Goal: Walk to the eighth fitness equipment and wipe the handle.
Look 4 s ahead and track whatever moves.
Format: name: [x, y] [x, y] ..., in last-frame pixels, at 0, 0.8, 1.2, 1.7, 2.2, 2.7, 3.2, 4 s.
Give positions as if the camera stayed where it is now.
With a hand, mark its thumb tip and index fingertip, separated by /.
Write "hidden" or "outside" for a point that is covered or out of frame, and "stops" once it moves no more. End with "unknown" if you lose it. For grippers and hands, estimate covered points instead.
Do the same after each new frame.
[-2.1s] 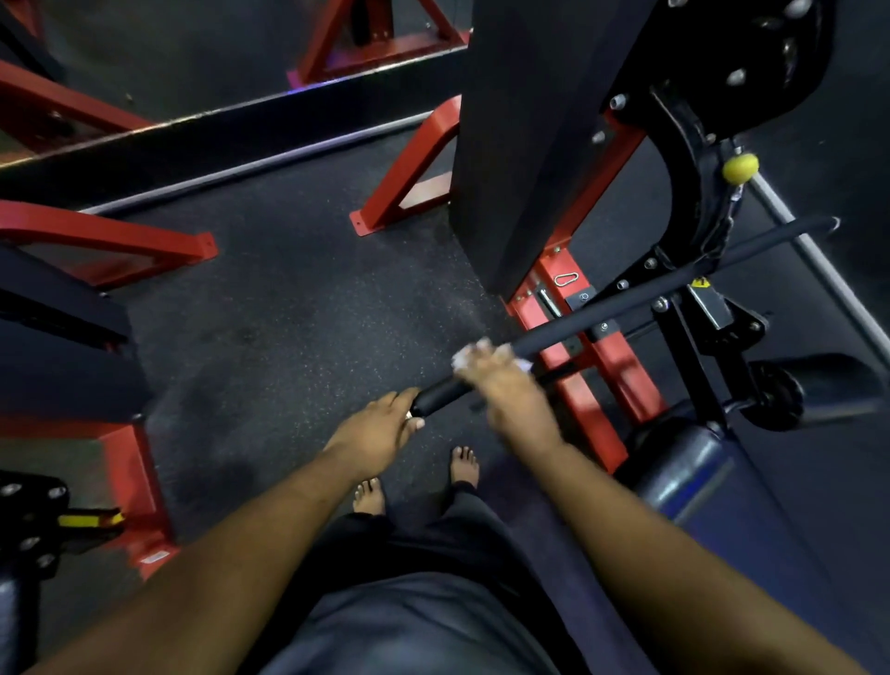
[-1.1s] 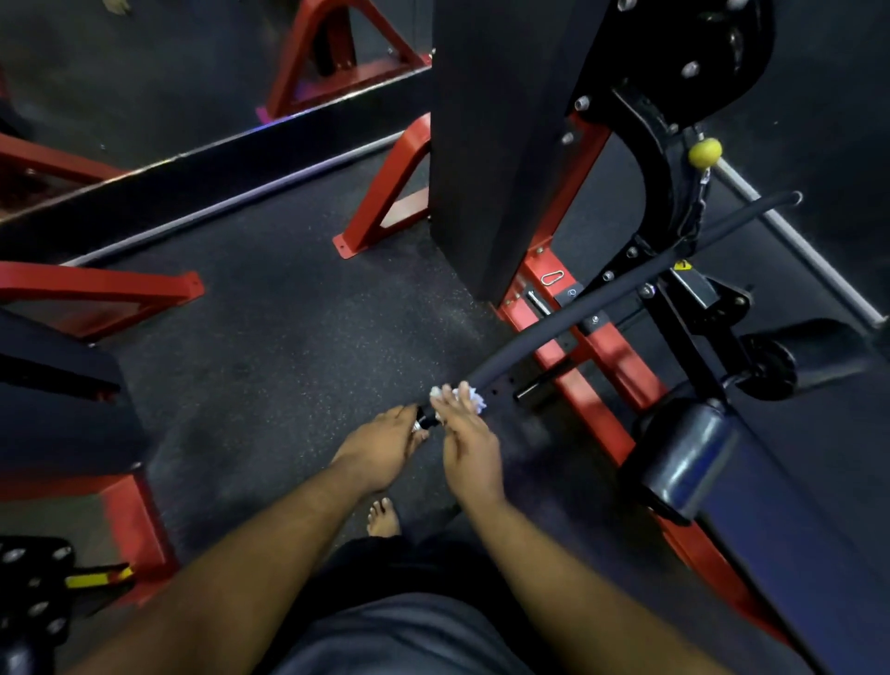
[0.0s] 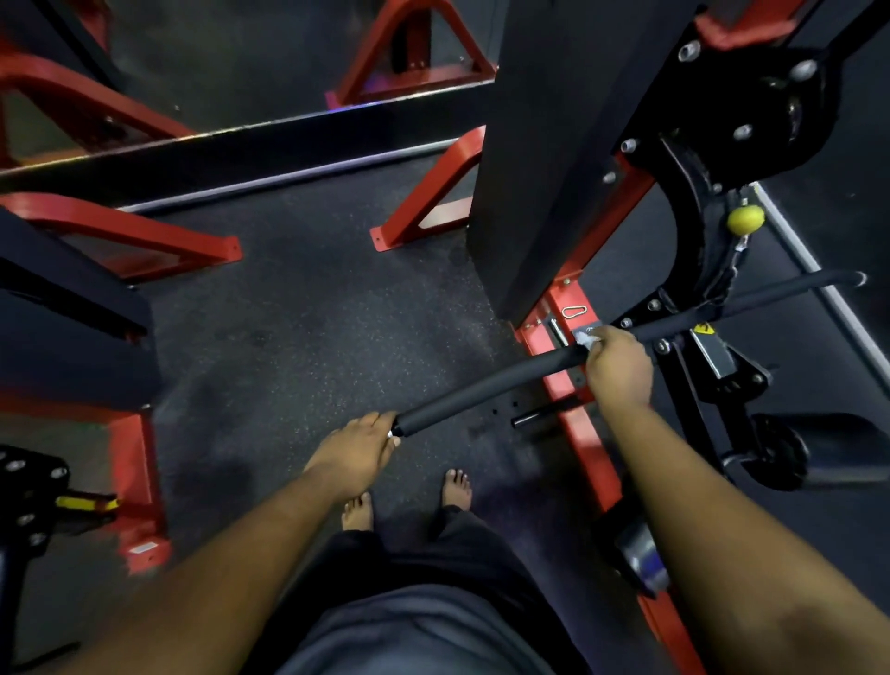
crumpled white tissue: [587, 340] [511, 390] [566, 536] outside outside outside outside outside
left hand: [395, 439]/[395, 418] [395, 436]/[391, 429] [417, 489]/[413, 433] outside outside outside outside outside
right hand: [600, 350]/[592, 342] [508, 419]/[488, 399] [576, 539]/[561, 513] outside outside outside outside outside

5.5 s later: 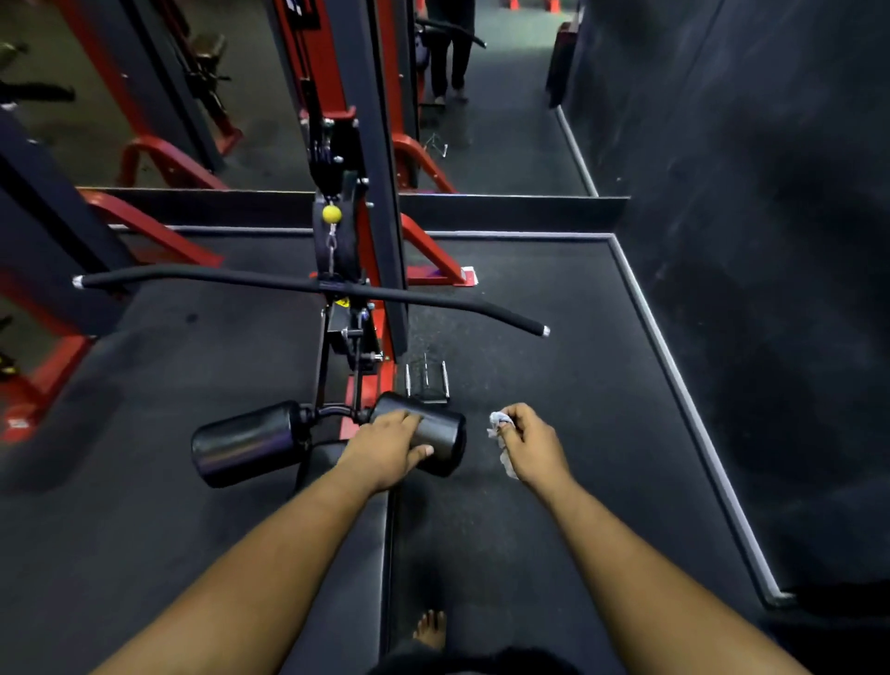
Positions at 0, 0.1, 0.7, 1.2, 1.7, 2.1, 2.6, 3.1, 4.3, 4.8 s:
crumpled white tissue: [501, 431] [481, 399] [382, 292] [362, 291] [359, 298] [384, 279] [388, 292] stops
left hand: [430, 447]/[418, 415] [412, 414]/[401, 385] [345, 310]/[333, 295] [345, 302]/[327, 275] [359, 309]/[343, 287] stops
right hand: [501, 419]/[498, 425] [482, 391]/[479, 394] [386, 290]/[381, 289] [380, 303]/[361, 294] [372, 297]/[353, 290] [390, 278]/[382, 275] [396, 291]/[397, 297] [392, 303]/[386, 294] [380, 307]/[378, 303] [384, 310]/[390, 305]

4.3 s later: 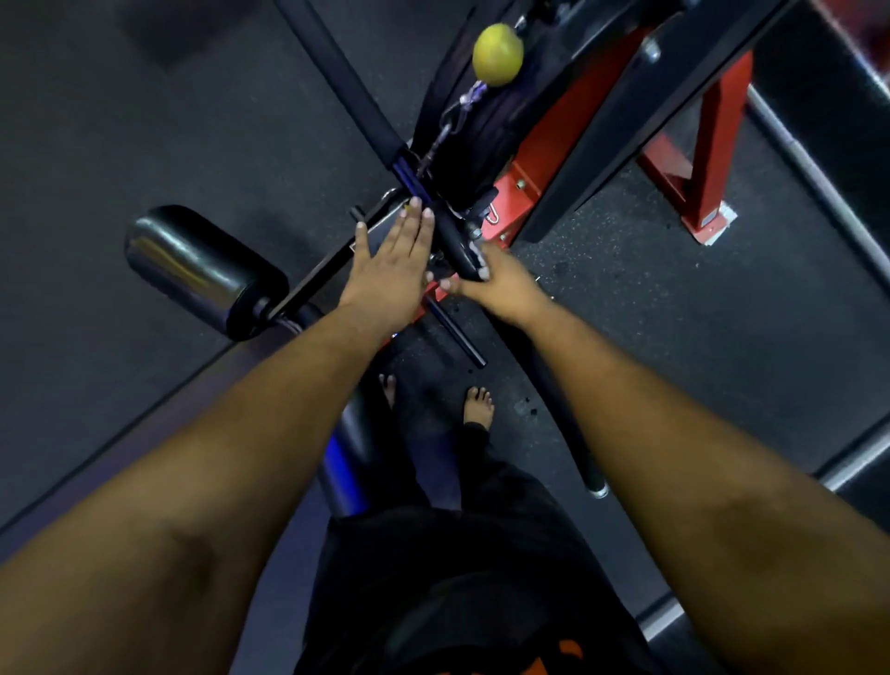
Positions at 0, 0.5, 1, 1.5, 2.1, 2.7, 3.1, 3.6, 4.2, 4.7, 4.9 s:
crumpled white tissue: [478, 259] [488, 266] [472, 245] [459, 283] [507, 308] [553, 376] [522, 351] [523, 363] [570, 411] [585, 421] [590, 424]
left hand: [423, 269]/[420, 208] [418, 263]/[419, 206] [416, 263]/[420, 206] [413, 265]/[418, 207] [427, 272]/[423, 214] [441, 288]/[430, 225] [451, 318]/[451, 262] [485, 341]/[518, 302] [529, 365]/[532, 338] [522, 373]/[527, 348] [528, 372]/[533, 345]
right hand: [442, 287]/[460, 265] [447, 293]/[472, 285] [488, 316]/[478, 252] [500, 317]/[462, 276] [479, 333]/[501, 323] [516, 404]/[549, 395] [519, 364]/[525, 329] [517, 385]/[542, 346] [573, 416]/[569, 400] [566, 436]/[564, 430] [586, 439]/[577, 425]

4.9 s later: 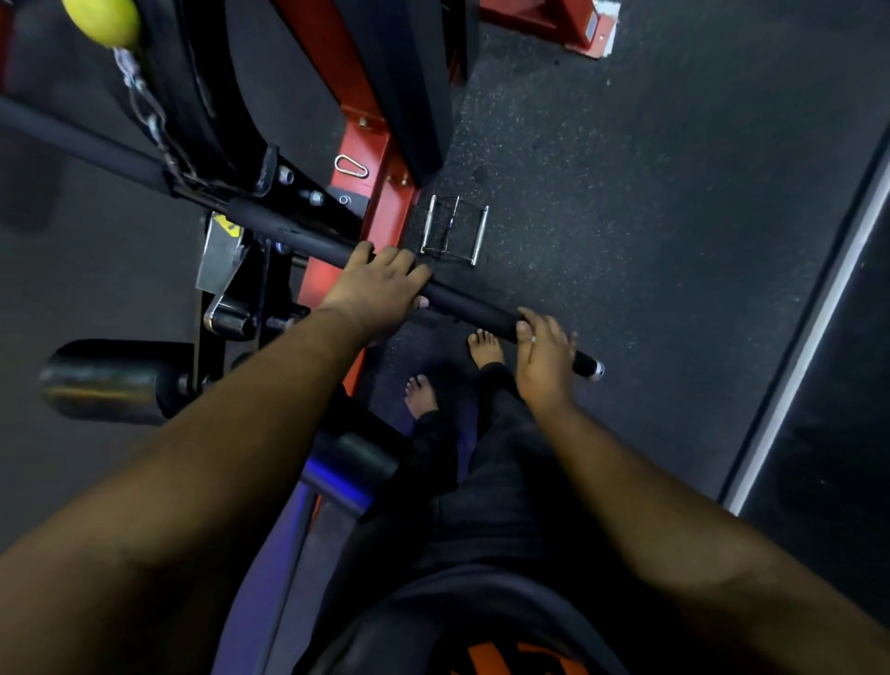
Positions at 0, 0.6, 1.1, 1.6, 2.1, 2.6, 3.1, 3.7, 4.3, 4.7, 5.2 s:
crumpled white tissue: [532, 306] [558, 306] [564, 313] [555, 318] [567, 325] [586, 323] [609, 349] [483, 298] [269, 218] [339, 224] [365, 243]
left hand: [426, 296]/[421, 268] [428, 288]/[424, 259] [429, 285]/[423, 259] [427, 288]/[420, 262] [427, 288]/[419, 264] [427, 288]/[420, 261] [425, 289]/[420, 260] [379, 271]/[389, 224] [255, 271]/[215, 206] stops
right hand: [525, 324]/[523, 314] [557, 323]/[558, 309] [581, 335]/[571, 321] [525, 347]/[559, 333] [534, 359]/[552, 341] [596, 343]/[596, 338] [606, 349]/[601, 346] [495, 298]/[481, 295] [279, 228]/[290, 225] [345, 224]/[354, 235] [354, 247]/[388, 264]

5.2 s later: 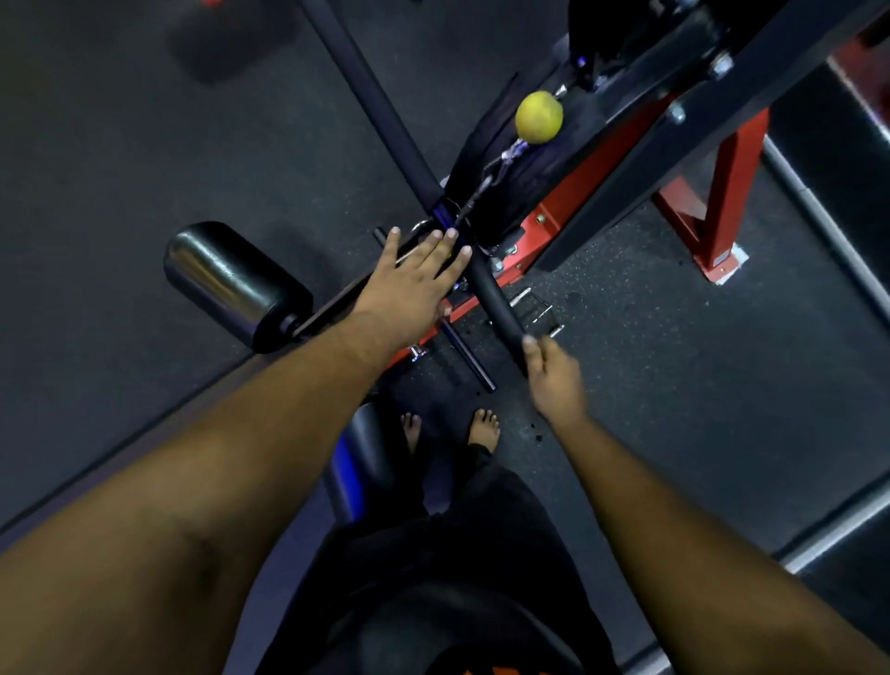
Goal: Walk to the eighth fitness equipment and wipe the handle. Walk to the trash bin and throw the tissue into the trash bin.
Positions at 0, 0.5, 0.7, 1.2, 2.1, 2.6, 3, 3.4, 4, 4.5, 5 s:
crumpled white tissue: [533, 338] [543, 366] [542, 371] [541, 383] outside outside outside outside outside outside outside
left hand: [448, 298]/[463, 239] [450, 298]/[463, 241] [452, 301]/[463, 241] [467, 391]/[469, 326] outside outside outside outside outside outside outside
right hand: [527, 337]/[530, 359] [502, 382]/[521, 381] [482, 310]/[496, 268] [551, 420]/[534, 390] outside outside outside outside outside outside outside

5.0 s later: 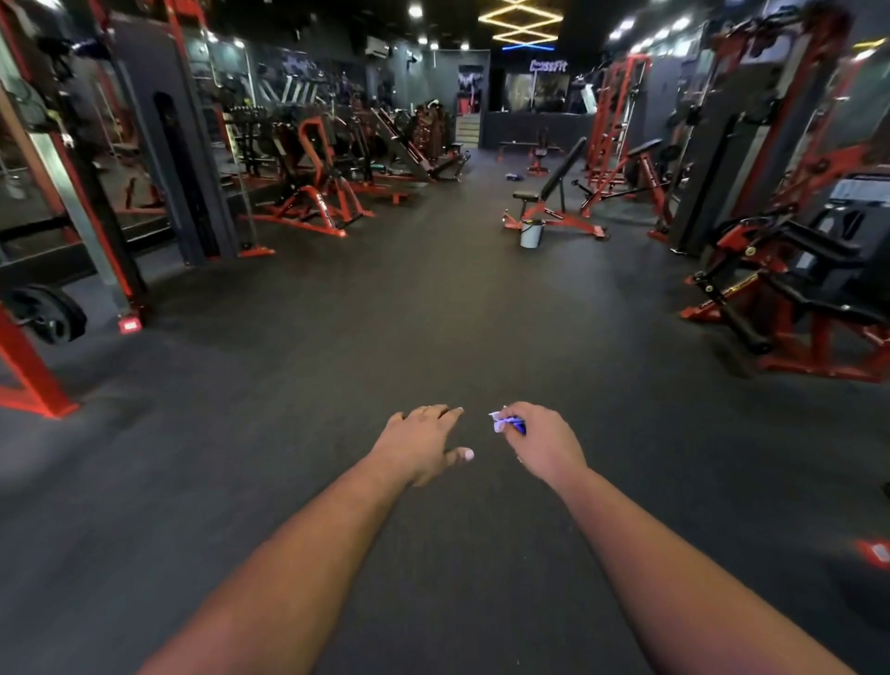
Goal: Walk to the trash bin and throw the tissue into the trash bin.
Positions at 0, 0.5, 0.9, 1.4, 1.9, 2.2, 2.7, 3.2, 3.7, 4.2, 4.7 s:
crumpled white tissue: [506, 422] [500, 321] [478, 272] [465, 231] [477, 205] [473, 195] [477, 180] [490, 173] [491, 169] [504, 169] [509, 169]
left hand: [472, 449]/[458, 402] [475, 333]/[468, 308] [461, 280]/[457, 262] [449, 234]/[447, 222] [464, 209]/[462, 200] [463, 197]/[461, 188] [467, 180]/[467, 173] [481, 174]/[481, 168] [483, 168]/[483, 163] [495, 169]/[496, 166] [501, 168]/[502, 165]
right hand: [510, 426]/[500, 427] [501, 322]/[495, 320] [479, 274]/[474, 274] [465, 232]/[462, 231] [477, 206]/[474, 206] [472, 196]/[471, 196] [475, 179]/[476, 180] [488, 173]/[488, 173] [490, 169]/[491, 169] [503, 169]/[503, 170] [507, 169]/[508, 169]

